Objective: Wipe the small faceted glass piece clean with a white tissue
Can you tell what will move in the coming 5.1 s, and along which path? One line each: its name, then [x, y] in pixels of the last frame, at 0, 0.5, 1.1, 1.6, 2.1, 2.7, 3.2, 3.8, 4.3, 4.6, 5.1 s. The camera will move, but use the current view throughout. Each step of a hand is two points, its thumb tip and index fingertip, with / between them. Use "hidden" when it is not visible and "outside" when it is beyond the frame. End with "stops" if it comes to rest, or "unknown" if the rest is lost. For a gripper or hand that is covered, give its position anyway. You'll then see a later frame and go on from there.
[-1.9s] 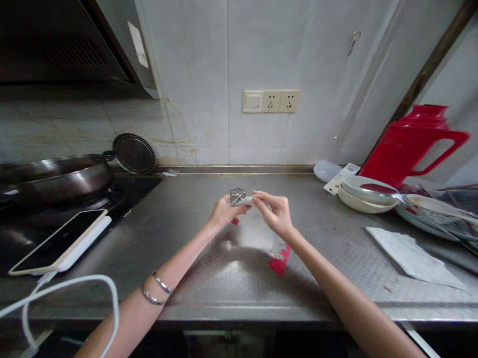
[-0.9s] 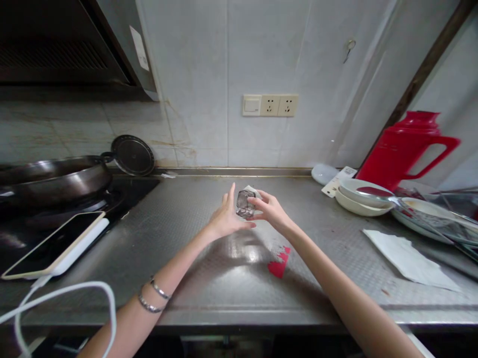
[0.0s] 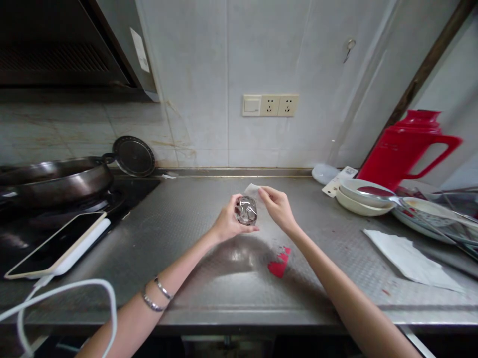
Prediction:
small faceted glass piece: [246, 210] [244, 209] [246, 213] [247, 211] [241, 205] [243, 211] [240, 202] [242, 208] [239, 205] [243, 208] [234, 201]
small folded white tissue: [252, 190] [243, 199] [243, 199] [255, 189] [242, 196] [237, 199] [235, 206] [238, 199] [236, 212] [245, 194] [238, 206]
left hand: [258, 230]/[245, 198] [259, 221]/[246, 200] [259, 228]/[248, 200] [259, 230]/[247, 200] [256, 214]/[244, 202] [256, 223]/[242, 200] [250, 217]/[242, 204] [256, 218]/[251, 211] [252, 214]/[246, 210] [256, 215]/[248, 212] [248, 210]/[238, 203]
right hand: [259, 191]/[251, 193] [253, 202]/[242, 200] [250, 204]/[239, 202] [262, 192]/[254, 192] [254, 206]/[242, 198] [250, 206]/[239, 199] [247, 213]/[233, 208] [250, 208]/[236, 202] [249, 212]/[236, 211] [256, 199]/[245, 195] [247, 208]/[239, 207]

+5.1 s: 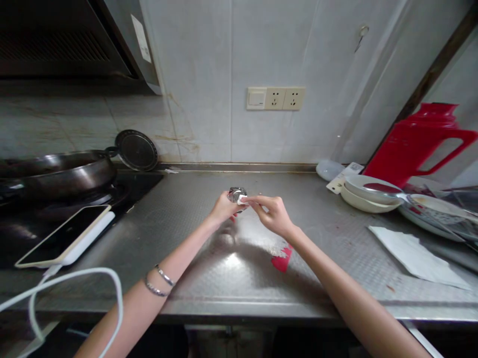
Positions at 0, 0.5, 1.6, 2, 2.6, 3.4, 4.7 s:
small faceted glass piece: [238, 196] [242, 199] [243, 201] [244, 199] [246, 201] [251, 204] [245, 204]
small folded white tissue: [242, 200] [247, 191] [240, 187] [246, 185] [247, 185] [253, 186] [244, 189]
left hand: [252, 204]/[241, 198] [254, 208]/[243, 197] [250, 199]/[252, 197] [253, 225]/[237, 176] [258, 216]/[245, 187] [261, 222]/[253, 195] [258, 216]/[246, 197]
right hand: [252, 202]/[243, 202] [256, 195]/[248, 191] [244, 216]/[242, 187] [244, 207]/[244, 186] [255, 192]/[246, 186] [260, 189]/[250, 190] [253, 194]/[239, 190]

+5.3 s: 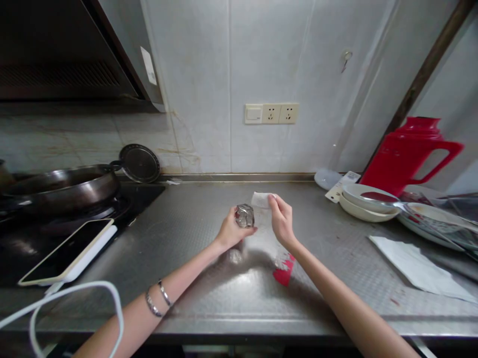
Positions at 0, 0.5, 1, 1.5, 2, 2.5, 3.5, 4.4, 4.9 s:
small folded white tissue: [261, 200] [239, 211] [235, 228] [246, 204] [260, 200] [249, 202] [252, 203] [250, 207] [253, 204]
left hand: [257, 229]/[245, 211] [256, 230]/[245, 215] [251, 228]/[241, 213] [256, 222]/[244, 210] [251, 219]/[239, 207] [255, 225]/[246, 206] [252, 238]/[246, 202] [258, 235]/[246, 206] [258, 240]/[249, 207]
right hand: [270, 197]/[258, 199] [248, 223]/[237, 216] [244, 228]/[231, 231] [255, 210]/[245, 205] [264, 200]/[256, 201] [245, 219]/[241, 200] [253, 203]/[245, 211] [257, 210]/[245, 207] [258, 204]/[250, 206]

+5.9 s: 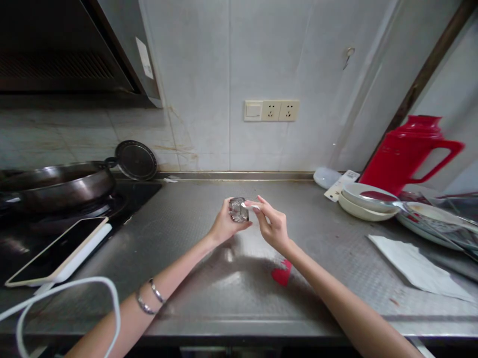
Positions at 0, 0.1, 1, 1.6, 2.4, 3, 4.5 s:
small folded white tissue: [245, 205] [253, 198] [250, 199] [236, 215] [241, 209] [235, 217] [240, 199]
right hand: [257, 210]/[246, 206] [262, 203]/[252, 199] [258, 204]/[248, 199] [249, 222]/[235, 218] [253, 217]/[241, 212] [245, 227]/[232, 224] [245, 227]/[240, 198]

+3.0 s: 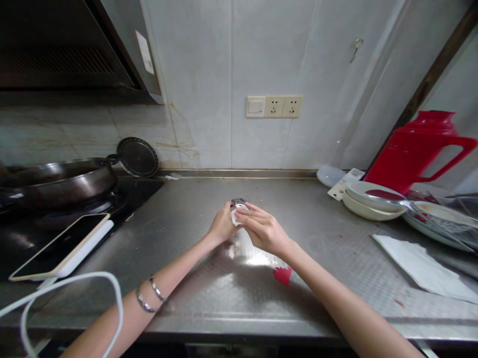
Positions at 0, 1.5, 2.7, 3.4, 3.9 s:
small faceted glass piece: [238, 206] [240, 209] [244, 217] [247, 218] [243, 215]
small folded white tissue: [236, 215] [241, 197] [244, 202] [259, 191] [252, 202]
left hand: [245, 223]/[239, 210] [250, 210]/[249, 208] [257, 236]/[248, 201] [259, 237]/[247, 205] [257, 230]/[243, 203]
right hand: [246, 225]/[233, 222] [246, 225]/[241, 196] [252, 206]/[246, 209] [263, 197]/[260, 207] [258, 201]/[260, 216]

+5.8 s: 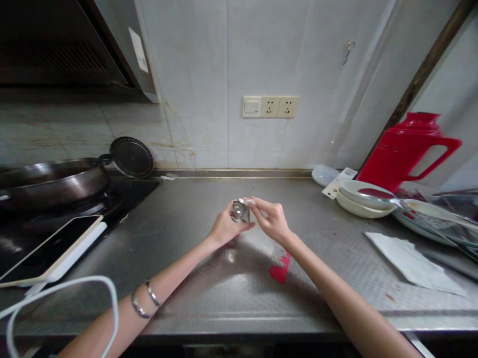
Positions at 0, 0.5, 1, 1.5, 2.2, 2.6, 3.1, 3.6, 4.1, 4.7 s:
small folded white tissue: [243, 201] [247, 195] [242, 214] [241, 207] [244, 197] [248, 196] [251, 197] [242, 197] [247, 197] [255, 189]
left hand: [254, 223]/[245, 204] [254, 222]/[243, 211] [251, 220]/[244, 211] [251, 218]/[241, 207] [254, 223]/[242, 204] [254, 234]/[237, 194] [256, 233]/[243, 200] [254, 225]/[240, 200] stops
right hand: [250, 206]/[241, 206] [255, 201]/[246, 198] [250, 213]/[238, 213] [250, 214]/[239, 212] [245, 206]/[239, 200] [245, 206]/[242, 203] [250, 198]/[248, 207] [252, 204]/[242, 201] [253, 203]/[244, 200] [260, 196]/[252, 197]

